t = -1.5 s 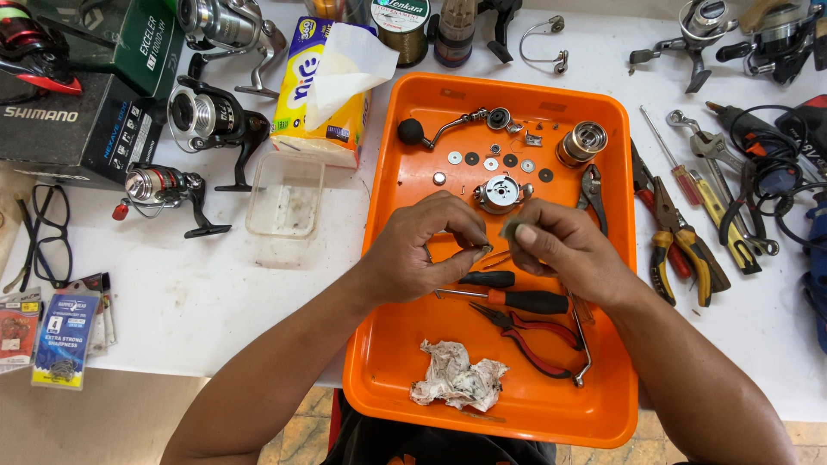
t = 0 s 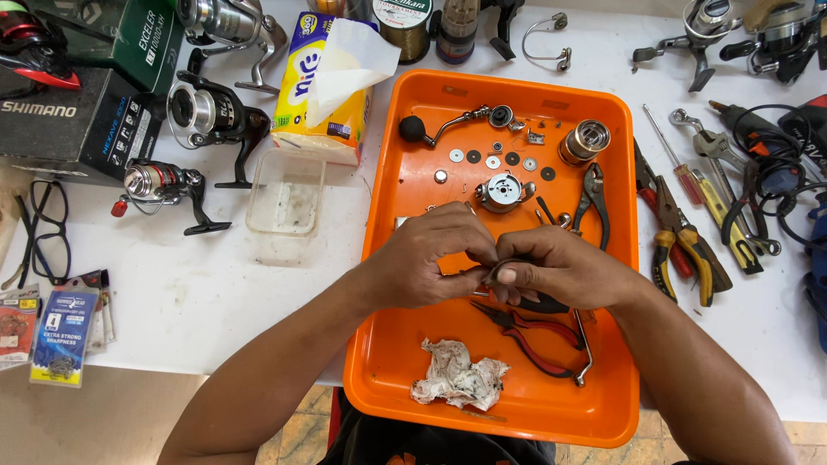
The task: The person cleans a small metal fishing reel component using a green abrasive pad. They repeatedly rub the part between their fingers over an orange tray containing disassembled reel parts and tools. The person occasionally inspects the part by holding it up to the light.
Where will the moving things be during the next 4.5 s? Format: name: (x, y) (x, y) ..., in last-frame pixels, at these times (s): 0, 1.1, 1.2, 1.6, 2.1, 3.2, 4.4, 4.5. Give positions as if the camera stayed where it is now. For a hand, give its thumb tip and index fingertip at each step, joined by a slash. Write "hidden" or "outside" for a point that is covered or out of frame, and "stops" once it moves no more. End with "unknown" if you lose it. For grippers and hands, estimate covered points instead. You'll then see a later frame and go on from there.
green abrasive pad: (499, 270) (488, 267) (488, 267) (489, 268) (506, 214) (521, 240) (498, 231) (498, 224)
small metal reel component: hidden hidden hidden (491, 262) (486, 239) hidden (470, 229) (469, 226)
left hand: (493, 270)/(497, 268) (485, 257)/(492, 256) (484, 254)/(490, 256) (485, 257)/(491, 255) (484, 242)/(482, 239) (490, 253)/(508, 244) (470, 225)/(484, 210) (468, 222)/(482, 207)
right hand: (503, 269)/(488, 285) (493, 263)/(490, 270) (492, 260)/(489, 271) (494, 264)/(489, 278) (520, 212)/(504, 226) (494, 247)/(492, 250) (501, 234)/(501, 227) (505, 230)/(505, 223)

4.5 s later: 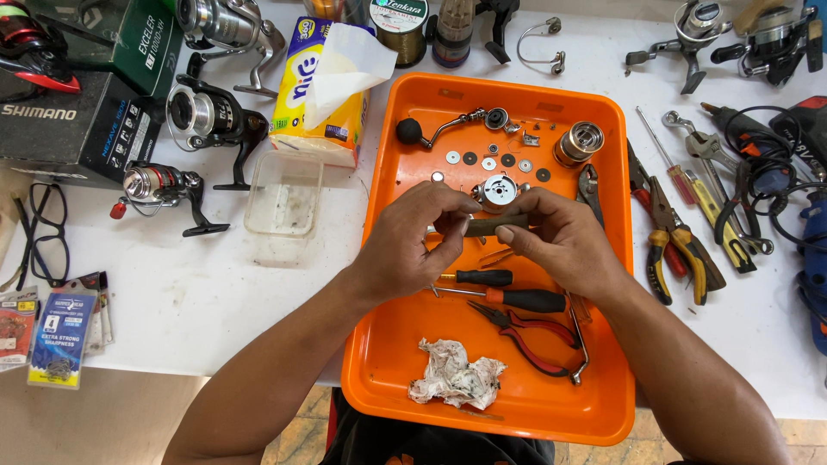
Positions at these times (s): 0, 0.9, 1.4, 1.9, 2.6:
green abrasive pad: (494, 225) (500, 233) (506, 236) (503, 239) hidden
small metal reel component: (465, 226) (488, 234) (497, 234) hidden hidden
left hand: (464, 222)/(477, 207) (484, 238)/(483, 234) stops
right hand: (501, 231)/(501, 224) (496, 238)/(492, 230) stops

